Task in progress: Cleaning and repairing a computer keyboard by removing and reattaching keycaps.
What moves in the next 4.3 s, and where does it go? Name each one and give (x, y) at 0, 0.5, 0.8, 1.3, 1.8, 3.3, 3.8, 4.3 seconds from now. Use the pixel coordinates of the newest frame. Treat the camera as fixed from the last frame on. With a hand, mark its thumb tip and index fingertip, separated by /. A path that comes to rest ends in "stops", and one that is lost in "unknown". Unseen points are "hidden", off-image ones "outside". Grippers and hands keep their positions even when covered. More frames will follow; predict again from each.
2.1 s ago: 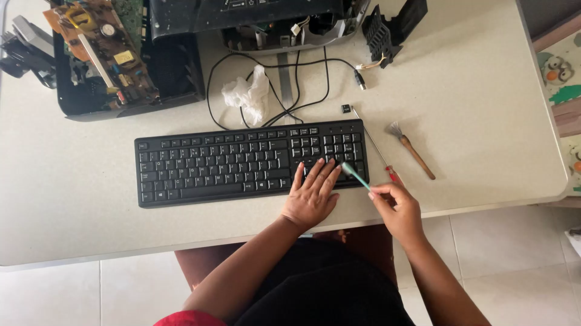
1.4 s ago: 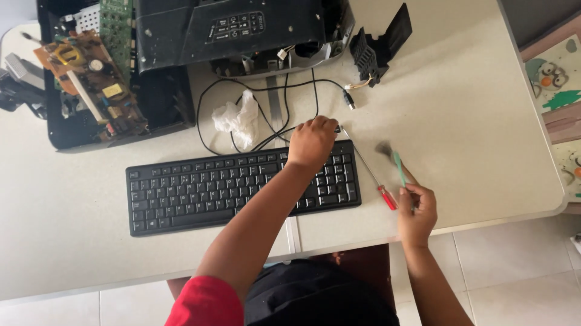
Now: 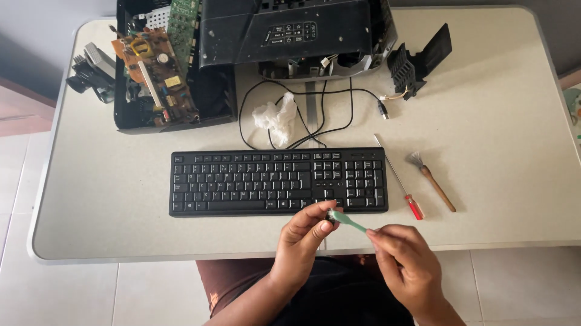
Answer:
green toothbrush: (361, 228) (361, 241) (363, 242) (371, 238) (383, 230) (362, 236) (358, 232) (356, 234)
small black keycap: (330, 217) (333, 222) (329, 223) (331, 224) (337, 228) (330, 223) (327, 221) (325, 219)
right hand: (380, 242)/(370, 231) (386, 258)/(372, 245) (387, 257)/(373, 246) (391, 257)/(381, 245) (403, 247)/(394, 237) (377, 253)/(369, 242) (375, 245)/(365, 235) (369, 249)/(360, 238)

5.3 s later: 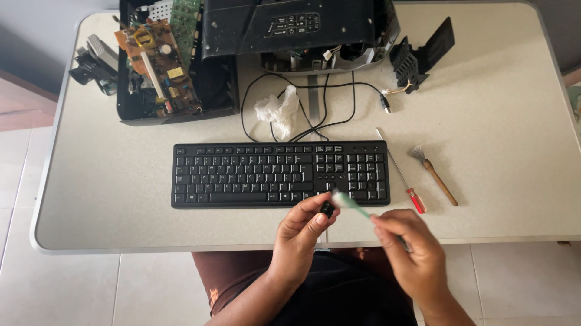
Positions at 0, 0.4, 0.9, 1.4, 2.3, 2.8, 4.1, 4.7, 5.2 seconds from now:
green toothbrush: (366, 215) (365, 217) (369, 218) (363, 221) (362, 219) (361, 221) (366, 220) (368, 224) (373, 228)
right hand: (379, 232)/(373, 218) (377, 236)/(371, 222) (380, 236)/(374, 221) (386, 234)/(374, 225) (382, 231)/(370, 224) (384, 233)/(372, 224) (392, 232)/(377, 224) (397, 233)/(379, 228) (403, 235)/(385, 232)

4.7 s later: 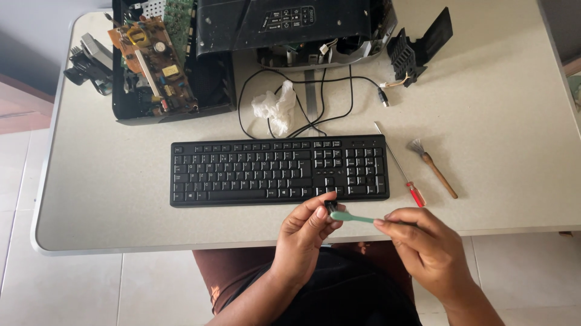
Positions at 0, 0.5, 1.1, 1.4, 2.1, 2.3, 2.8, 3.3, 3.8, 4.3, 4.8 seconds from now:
green toothbrush: (367, 220) (372, 224) (369, 216) (370, 215) (377, 211) (369, 216) (367, 219) (369, 220) (372, 211) (376, 206) (371, 210)
right hand: (396, 228)/(378, 223) (402, 230)/(384, 227) (397, 228)/(380, 220) (397, 228)/(382, 219) (400, 225)/(388, 215) (392, 229)/(378, 219) (396, 233)/(379, 223) (400, 230)/(379, 223) (397, 224)/(385, 214) (401, 221)/(388, 211) (394, 224)/(381, 214)

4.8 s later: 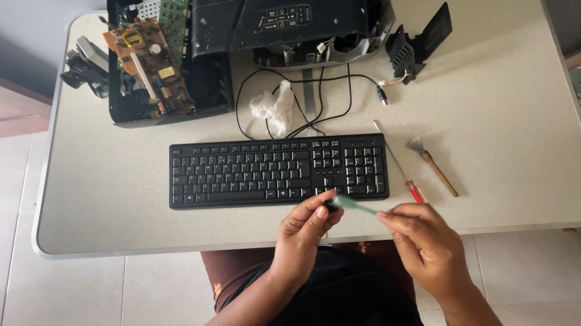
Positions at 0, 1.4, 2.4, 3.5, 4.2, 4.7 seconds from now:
green toothbrush: (370, 211) (455, 170) (440, 180) stops
small black keycap: (331, 206) (335, 206) (340, 205) (369, 178) stops
red-handled screwdriver: (401, 169) (449, 155) (449, 160) stops
wooden-handled brush: (434, 167) (458, 160) stops
left hand: (324, 211)/(331, 194) (334, 216)/(330, 198) (338, 214)/(325, 181) (355, 186)/(361, 170) (358, 192)/(365, 173) (358, 192)/(362, 171)
right hand: (393, 225)/(380, 215) (455, 178)/(459, 170) (363, 217)/(363, 197) (373, 183)/(373, 172) stops

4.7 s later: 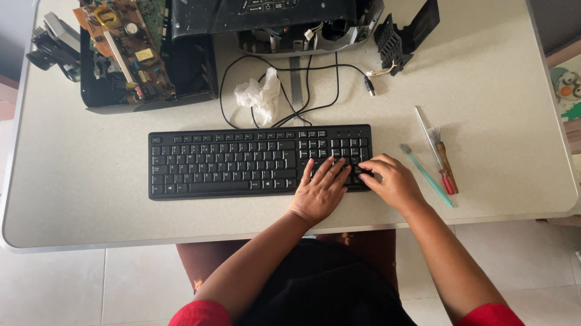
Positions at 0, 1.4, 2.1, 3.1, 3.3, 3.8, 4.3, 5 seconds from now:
right hand: (362, 176)/(360, 165) (361, 174)/(358, 164) (354, 167)/(369, 145) (352, 168)/(368, 146) (356, 168)/(370, 146) (348, 169)/(368, 144) (354, 188)/(361, 169) (371, 182)/(376, 164)

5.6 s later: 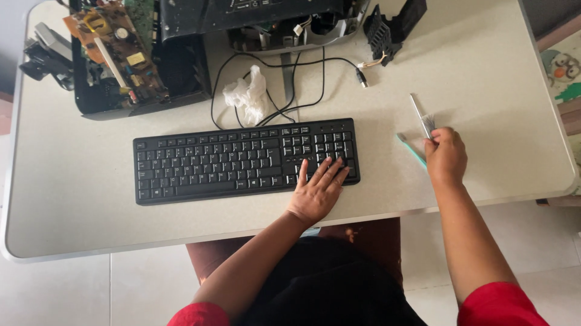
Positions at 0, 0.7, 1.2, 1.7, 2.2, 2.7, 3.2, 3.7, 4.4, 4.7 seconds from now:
red-handled screwdriver: (428, 136) (423, 185) (425, 197) (422, 186) (419, 192) (422, 169) (398, 148) (430, 158) (411, 190) (410, 206)
right hand: (428, 142)/(434, 136) (420, 187)/(408, 176) (425, 204)/(396, 189) (423, 194)/(406, 195) (423, 209)/(388, 188) (422, 170)/(398, 166) (381, 153)/(383, 161) (400, 163)/(401, 166) (391, 189)/(379, 188) (401, 202)/(375, 184)

